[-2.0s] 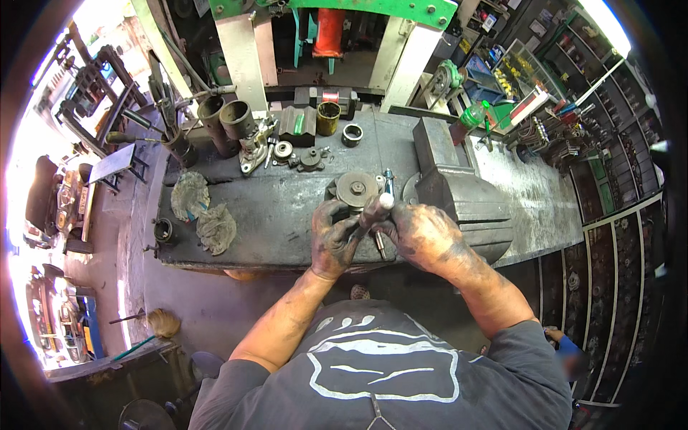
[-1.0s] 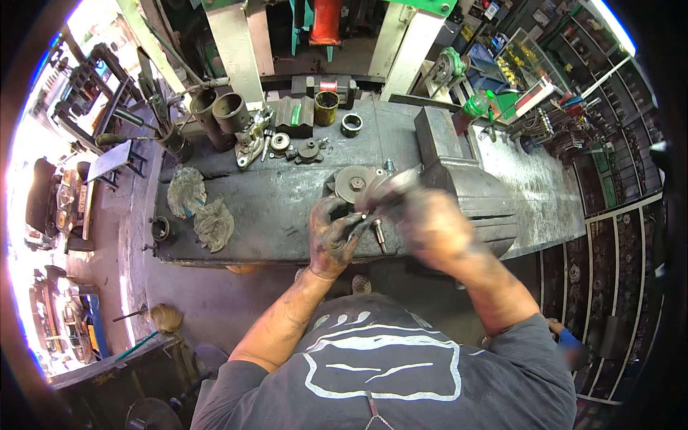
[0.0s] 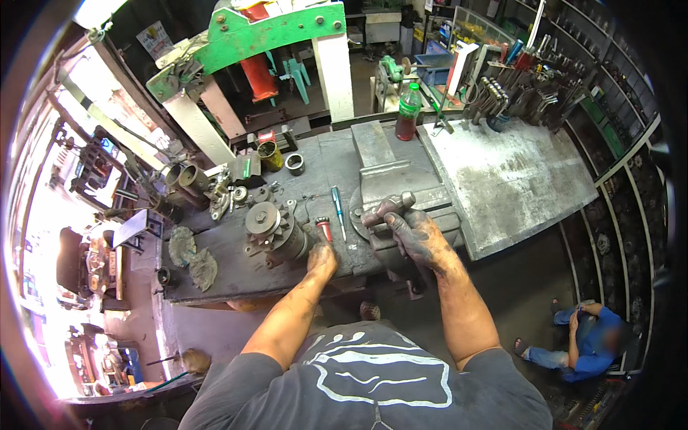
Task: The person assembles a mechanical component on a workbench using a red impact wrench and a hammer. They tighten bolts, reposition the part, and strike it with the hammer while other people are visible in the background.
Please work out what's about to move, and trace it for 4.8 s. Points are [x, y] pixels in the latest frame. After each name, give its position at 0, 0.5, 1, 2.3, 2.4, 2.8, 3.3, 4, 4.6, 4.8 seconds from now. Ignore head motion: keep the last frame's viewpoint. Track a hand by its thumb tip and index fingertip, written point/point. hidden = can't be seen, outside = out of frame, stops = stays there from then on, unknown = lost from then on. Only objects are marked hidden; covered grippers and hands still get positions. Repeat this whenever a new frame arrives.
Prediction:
ball-peen hammer: [394, 218] [399, 220] [407, 215] [302, 182] [305, 180] outside [278, 180] [338, 122] [376, 151] [398, 161]
red impact driver: [325, 233] [316, 256] [240, 217] [270, 214] [270, 215] [270, 210] [258, 213] [252, 213] [274, 209] [271, 211]
left hand: [335, 252]/[319, 235] [329, 285]/[327, 248] [258, 202]/[251, 200] [285, 225]/[288, 208] [285, 224]/[285, 205] [285, 221]/[276, 208] [279, 223]/[277, 194] [277, 208]/[260, 198] [288, 216]/[270, 192] [297, 232]/[265, 190]
right hand: [387, 215]/[387, 227] [390, 219]/[387, 225] [395, 213]/[391, 213] [270, 208]/[260, 176] [268, 210]/[266, 181] [179, 162]/[186, 140] [250, 208]/[248, 188] [326, 138]/[332, 135] [339, 146]/[341, 128] [250, 209]/[258, 186]

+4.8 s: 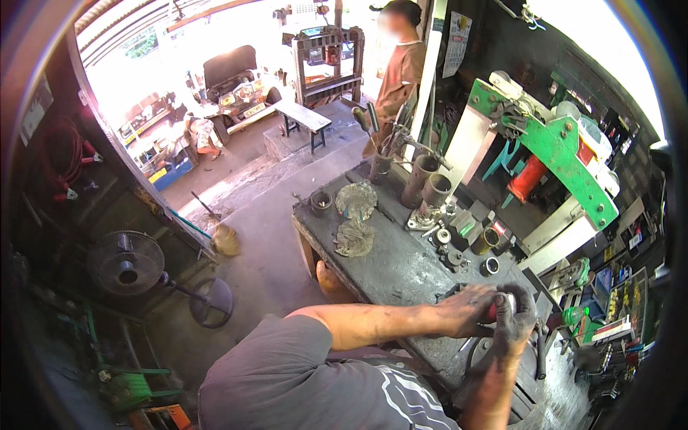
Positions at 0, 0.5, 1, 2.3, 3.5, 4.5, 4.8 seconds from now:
red impact driver: [493, 310] [496, 306] [496, 306] [496, 373] [475, 284] [500, 270] [500, 271]
alternator with pulley: [457, 296] [462, 305] [468, 305] [466, 300] [449, 303] [460, 308] [460, 307]
left hand: [487, 338]/[507, 295] [458, 328]/[475, 286] [453, 327]/[464, 284] [457, 289]/[460, 288] stops
right hand: [494, 298]/[506, 287] [515, 299]/[526, 278] [508, 311]/[506, 295] [511, 363]/[511, 352] [467, 294]/[481, 265] [492, 270]/[507, 257] [489, 266]/[504, 263]

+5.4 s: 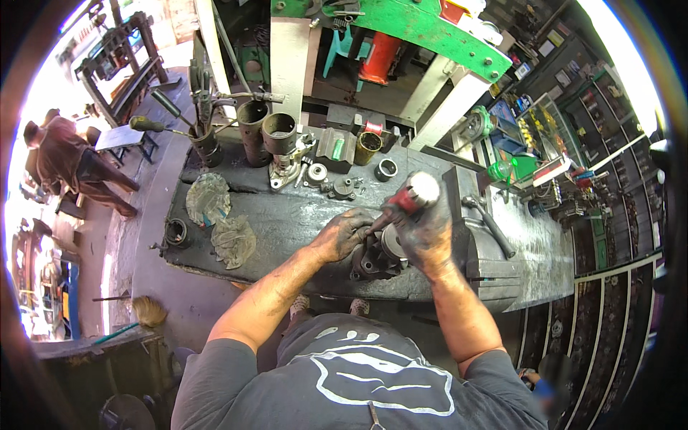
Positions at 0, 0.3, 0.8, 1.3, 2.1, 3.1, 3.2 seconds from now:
red impact driver: [405, 201] [407, 191] [417, 188] [401, 193] [395, 189] [406, 193] [404, 194]
left hand: [371, 231]/[374, 223] [369, 232]/[370, 225] [367, 232]/[369, 226] [376, 214]/[371, 167] [411, 213]/[407, 186] [380, 231]/[382, 222] [380, 232]/[381, 223]
right hand: [382, 207]/[406, 187] [383, 198]/[408, 175] [390, 194]/[415, 176] [377, 206]/[402, 174] [468, 212]/[483, 202] [406, 195]/[409, 157] [404, 195]/[408, 157]

